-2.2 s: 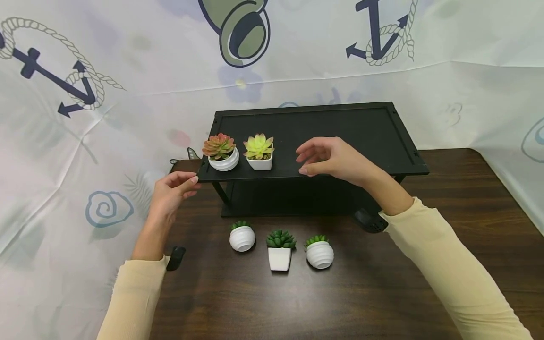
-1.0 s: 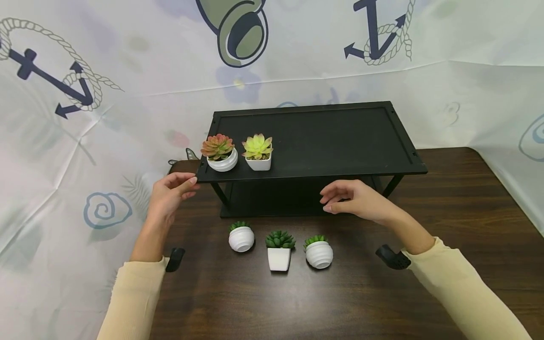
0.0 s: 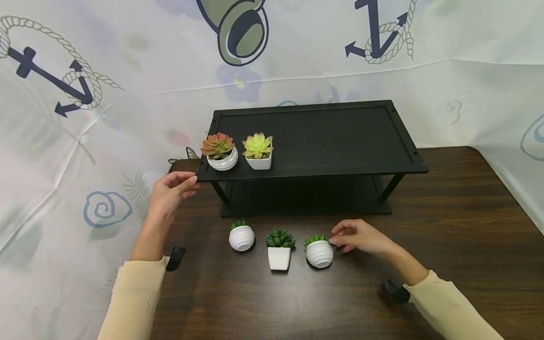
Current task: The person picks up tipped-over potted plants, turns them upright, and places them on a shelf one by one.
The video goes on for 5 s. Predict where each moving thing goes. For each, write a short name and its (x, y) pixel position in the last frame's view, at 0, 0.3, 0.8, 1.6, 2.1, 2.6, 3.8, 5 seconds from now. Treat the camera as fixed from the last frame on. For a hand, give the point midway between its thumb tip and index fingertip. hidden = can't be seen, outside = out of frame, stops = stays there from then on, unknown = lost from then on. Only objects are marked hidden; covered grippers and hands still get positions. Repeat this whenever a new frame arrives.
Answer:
right hand: (325, 238) (322, 243) (319, 245) (315, 246) (314, 245) (313, 235) (320, 239) (317, 244)

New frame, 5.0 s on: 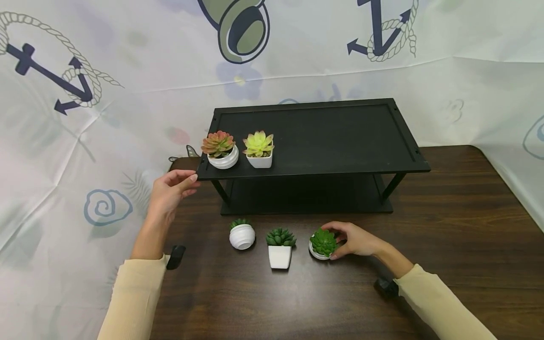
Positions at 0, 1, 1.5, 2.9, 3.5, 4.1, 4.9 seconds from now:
green succulent in round white ribbed pot: (322, 245) (324, 241) (328, 230) (328, 171) (315, 152) (298, 149) (299, 148)
right hand: (318, 243) (320, 239) (325, 230) (324, 173) (311, 154) (295, 149) (297, 149)

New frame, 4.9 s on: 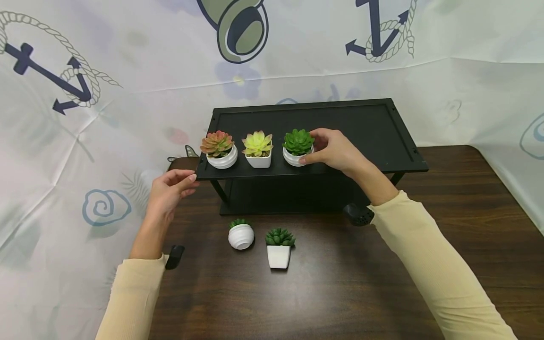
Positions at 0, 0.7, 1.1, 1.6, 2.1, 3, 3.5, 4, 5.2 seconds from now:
right hand: (296, 149) (304, 150) (312, 152) (313, 164) (308, 186) (294, 222) (290, 238) (285, 250) (279, 234)

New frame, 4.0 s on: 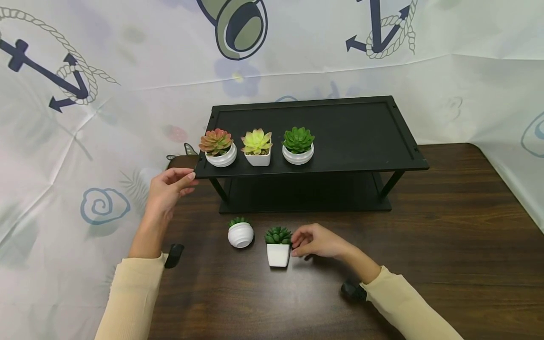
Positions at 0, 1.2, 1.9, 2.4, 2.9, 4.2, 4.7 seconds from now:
dark green succulent in square white pot: (278, 246) (282, 241) (282, 240) (281, 240) (282, 240) (284, 235) (288, 235)
right hand: (285, 248) (279, 233) (278, 238) (275, 240) (276, 238) (282, 232) (289, 232)

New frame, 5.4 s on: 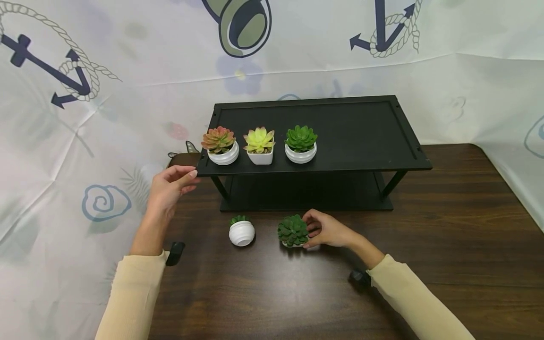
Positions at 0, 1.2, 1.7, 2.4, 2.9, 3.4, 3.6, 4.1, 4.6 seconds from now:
dark green succulent in square white pot: (293, 233) (293, 233) (293, 233) (299, 224) (310, 209) (328, 182) (337, 167) (343, 143) (341, 139)
right hand: (296, 233) (294, 233) (294, 234) (302, 224) (313, 211) (332, 185) (343, 170) (346, 145) (344, 140)

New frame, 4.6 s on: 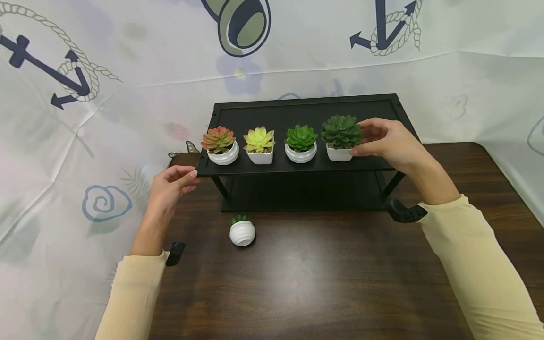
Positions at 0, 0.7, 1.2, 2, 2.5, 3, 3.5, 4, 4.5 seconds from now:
right hand: (344, 139) (345, 137) (349, 136) (355, 148) (342, 168) (313, 194) (286, 212) (266, 220) (256, 225)

